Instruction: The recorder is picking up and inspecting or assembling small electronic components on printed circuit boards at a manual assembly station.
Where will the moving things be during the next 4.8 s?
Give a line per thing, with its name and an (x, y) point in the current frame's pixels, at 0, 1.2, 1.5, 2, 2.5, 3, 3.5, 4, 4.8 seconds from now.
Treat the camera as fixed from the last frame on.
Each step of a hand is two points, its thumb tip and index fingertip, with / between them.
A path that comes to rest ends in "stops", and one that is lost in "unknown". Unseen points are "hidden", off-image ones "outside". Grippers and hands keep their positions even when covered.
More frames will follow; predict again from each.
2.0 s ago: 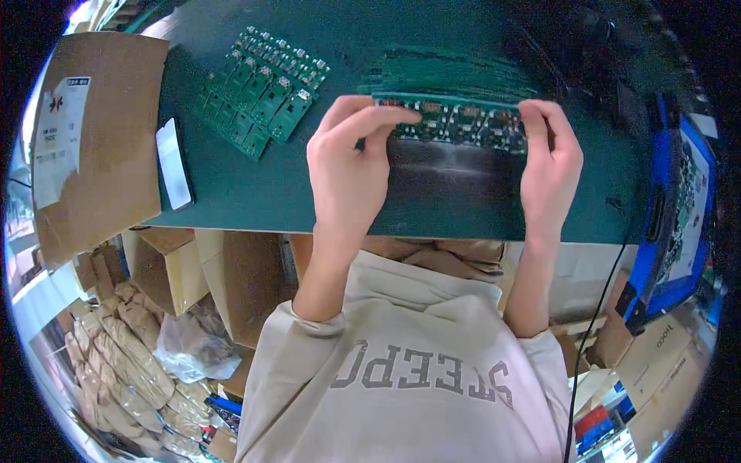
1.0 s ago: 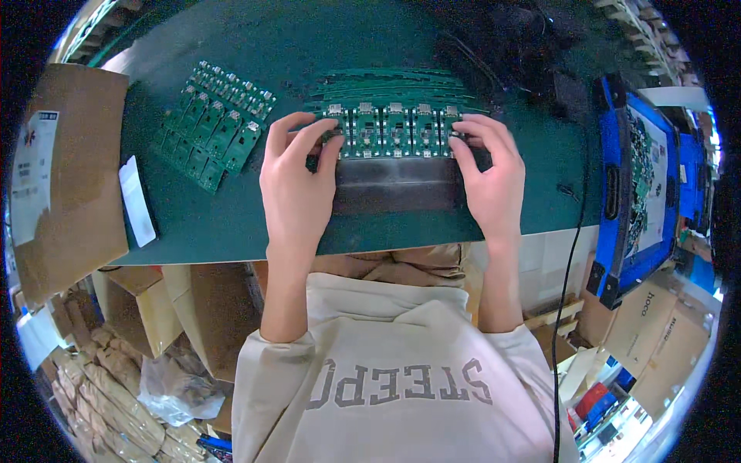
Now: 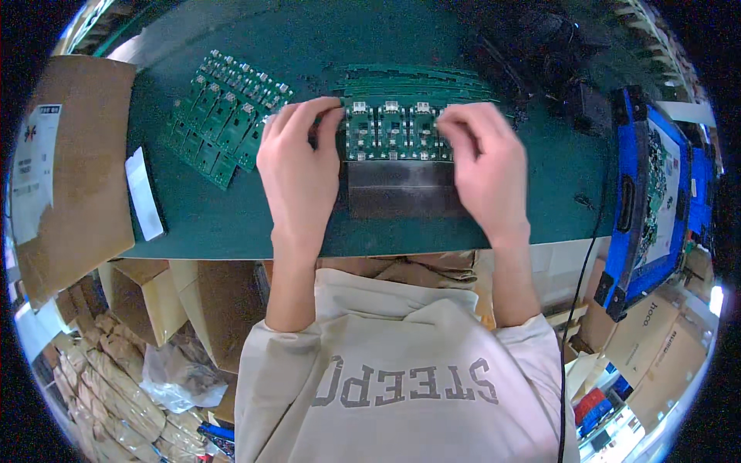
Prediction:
green circuit board panel: (394, 132) (425, 136) (412, 150) (415, 172) (411, 182) (416, 190) (434, 196) (444, 195) (468, 188)
left hand: (335, 124)/(337, 111) (343, 142)/(331, 123) (338, 170)/(329, 133) (392, 198)/(403, 164) (395, 229)/(408, 213) (377, 229)/(380, 203) (411, 236)/(421, 202) (429, 239)/(441, 192) (448, 248)/(463, 215)
right hand: (452, 133)/(445, 125) (500, 162)/(504, 142) (487, 164)/(486, 141) (429, 196)/(426, 174) (422, 222)/(420, 204) (450, 209)/(473, 172) (450, 219)/(469, 180) (445, 214)/(470, 176) (465, 205)/(471, 169)

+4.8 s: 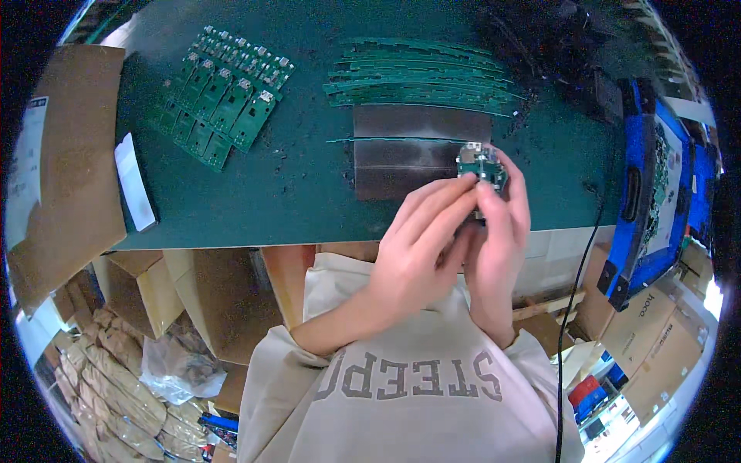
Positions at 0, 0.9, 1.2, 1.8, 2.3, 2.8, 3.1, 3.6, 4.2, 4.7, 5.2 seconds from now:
green circuit board panel: (479, 169) (669, 204) hidden hidden hidden hidden hidden hidden hidden hidden hidden
green circuit board panel: (226, 93) hidden hidden (213, 97) (151, 100) (417, 131) (411, 124) (427, 115) (426, 105) (425, 97) (420, 104)
left hand: (457, 232)/(475, 197) (353, 107)/(364, 92) (309, 102)/(314, 69) (251, 140)/(219, 116) (134, 174)/(130, 157) (322, 150)/(333, 130) (329, 135)/(321, 98) (346, 128)/(346, 98) (343, 106)/(342, 80) (340, 96)/(340, 73) (355, 115)/(353, 97)
right hand: (476, 187)/(481, 149) (679, 202)/(680, 199) (660, 173)/(669, 176) (366, 184)/(351, 163) (365, 190)/(348, 163) (507, 139)/(516, 101) (511, 149)/(504, 131) (515, 129)/(510, 110) (504, 100)/(500, 82) (494, 97)/(493, 82) (480, 110)/(477, 101)

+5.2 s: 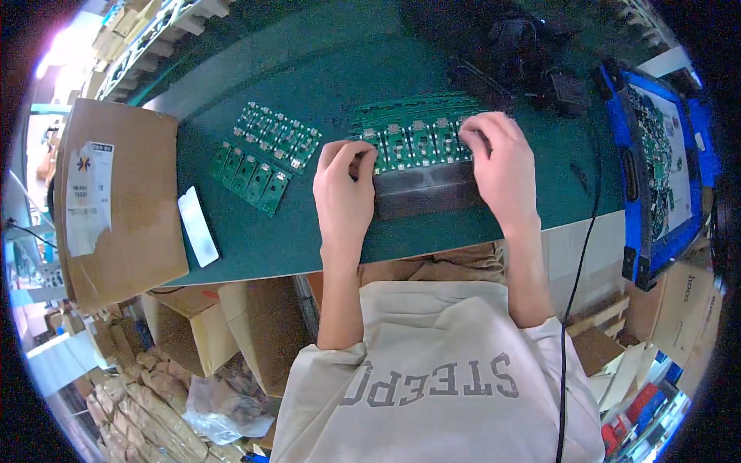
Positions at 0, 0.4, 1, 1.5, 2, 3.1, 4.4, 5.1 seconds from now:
green circuit board panel: (417, 145) (417, 145) (418, 145) (422, 107) (427, 160) (422, 139) (420, 179) (427, 185)
left hand: (373, 161)/(370, 147) (384, 173)/(376, 146) (371, 180)/(360, 158) (369, 133)/(363, 113) (371, 172)/(368, 156) (359, 158)/(355, 145) (416, 197)/(415, 165) (417, 212)/(419, 191)
right hand: (465, 140)/(462, 133) (433, 147)/(427, 141) (474, 166)/(478, 143) (475, 127)/(479, 101) (490, 157)/(488, 144) (484, 152)/(479, 138) (439, 190)/(426, 173) (439, 209)/(431, 193)

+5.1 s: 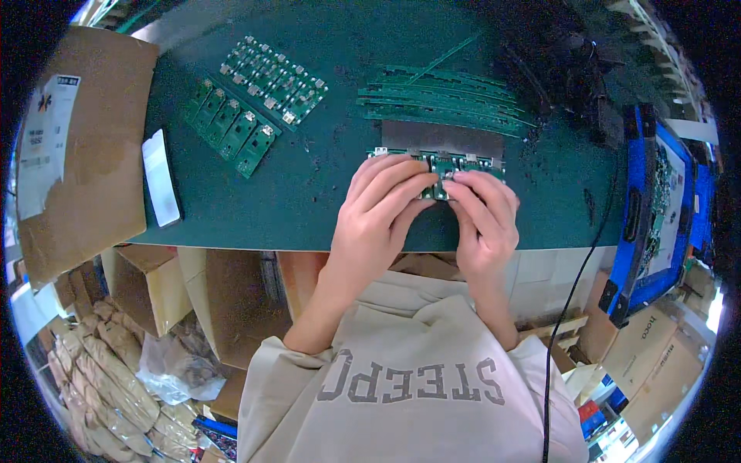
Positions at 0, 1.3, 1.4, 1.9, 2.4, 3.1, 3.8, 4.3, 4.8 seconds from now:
green circuit board panel: (441, 174) (450, 185) (453, 183) (449, 179) (447, 171) (438, 171) (450, 157) (445, 156) (494, 183)
left hand: (423, 201)/(433, 178) (418, 216)/(415, 175) (427, 218)/(426, 179) (438, 226)/(445, 181) (434, 223)/(445, 176) (427, 215)/(437, 179) (405, 195)/(404, 155) (430, 207)/(410, 147) (438, 206)/(446, 161)
right hand: (448, 202)/(444, 184) (456, 214)/(492, 169) (456, 214)/(489, 169) (462, 195)/(484, 156) (454, 179)/(469, 140) (445, 179)/(457, 132) (450, 165)/(472, 119) (444, 164)/(469, 123) (521, 179)/(506, 144)

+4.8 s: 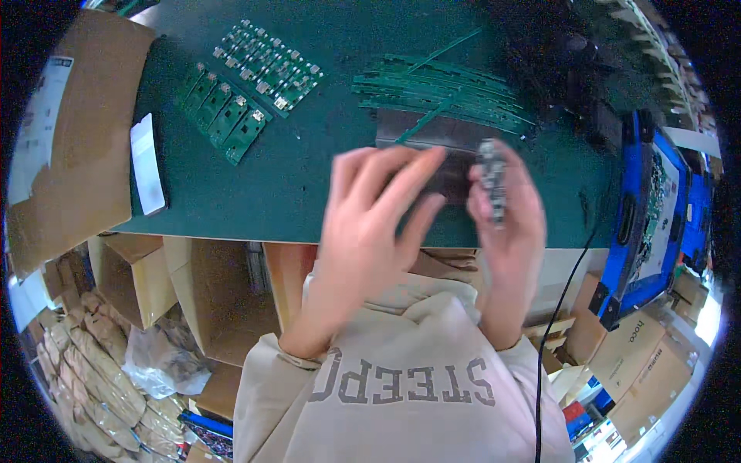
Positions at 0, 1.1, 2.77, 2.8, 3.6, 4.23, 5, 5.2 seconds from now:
green circuit board panel: (267, 66) (267, 66) (430, 140) (433, 141) (445, 132) (447, 123) (441, 120) (438, 121)
left hand: (434, 203)/(446, 155) (251, 138)/(239, 119) (376, 139)/(359, 115) (371, 139)/(356, 115) (357, 134)/(360, 116) (364, 125)/(378, 104) (387, 101)/(393, 84) (382, 85)/(386, 68)
right hand: (520, 179)/(506, 143) (661, 220)/(663, 226) (508, 156)/(508, 136) (511, 155)/(510, 136) (526, 143)/(523, 125) (503, 136)/(501, 122) (446, 126)/(445, 118) (453, 122)/(452, 113)

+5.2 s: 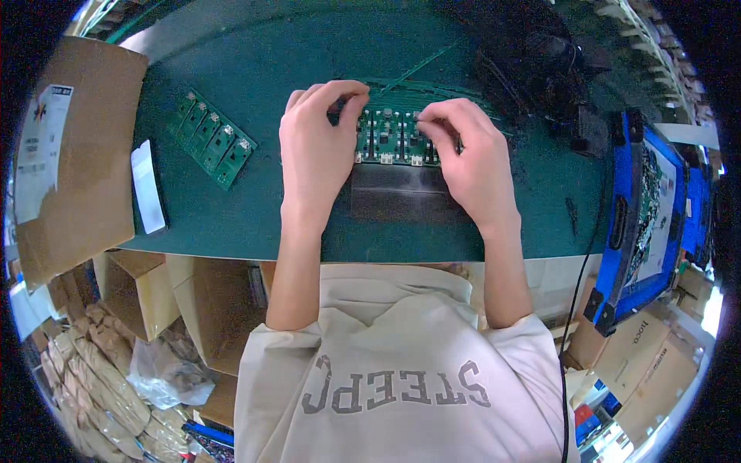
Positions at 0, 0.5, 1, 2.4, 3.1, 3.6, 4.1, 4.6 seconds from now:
green circuit board panel: (408, 138) (406, 136) (413, 139) (426, 155) (413, 157) (420, 166) (428, 184) (431, 190)
left hand: (358, 106)/(361, 90) (344, 165)/(335, 135) (354, 172)/(347, 146) (348, 165)/(354, 139) (377, 174)/(378, 145) (394, 185)/(403, 162) (401, 204)/(413, 187) (409, 209)/(424, 184)
right hand: (426, 137)/(424, 128) (424, 140)/(417, 129) (480, 156)/(481, 133) (495, 178)/(492, 154) (457, 177)/(455, 151) (454, 185)/(451, 161) (444, 205)/(443, 188) (446, 207)/(444, 192)

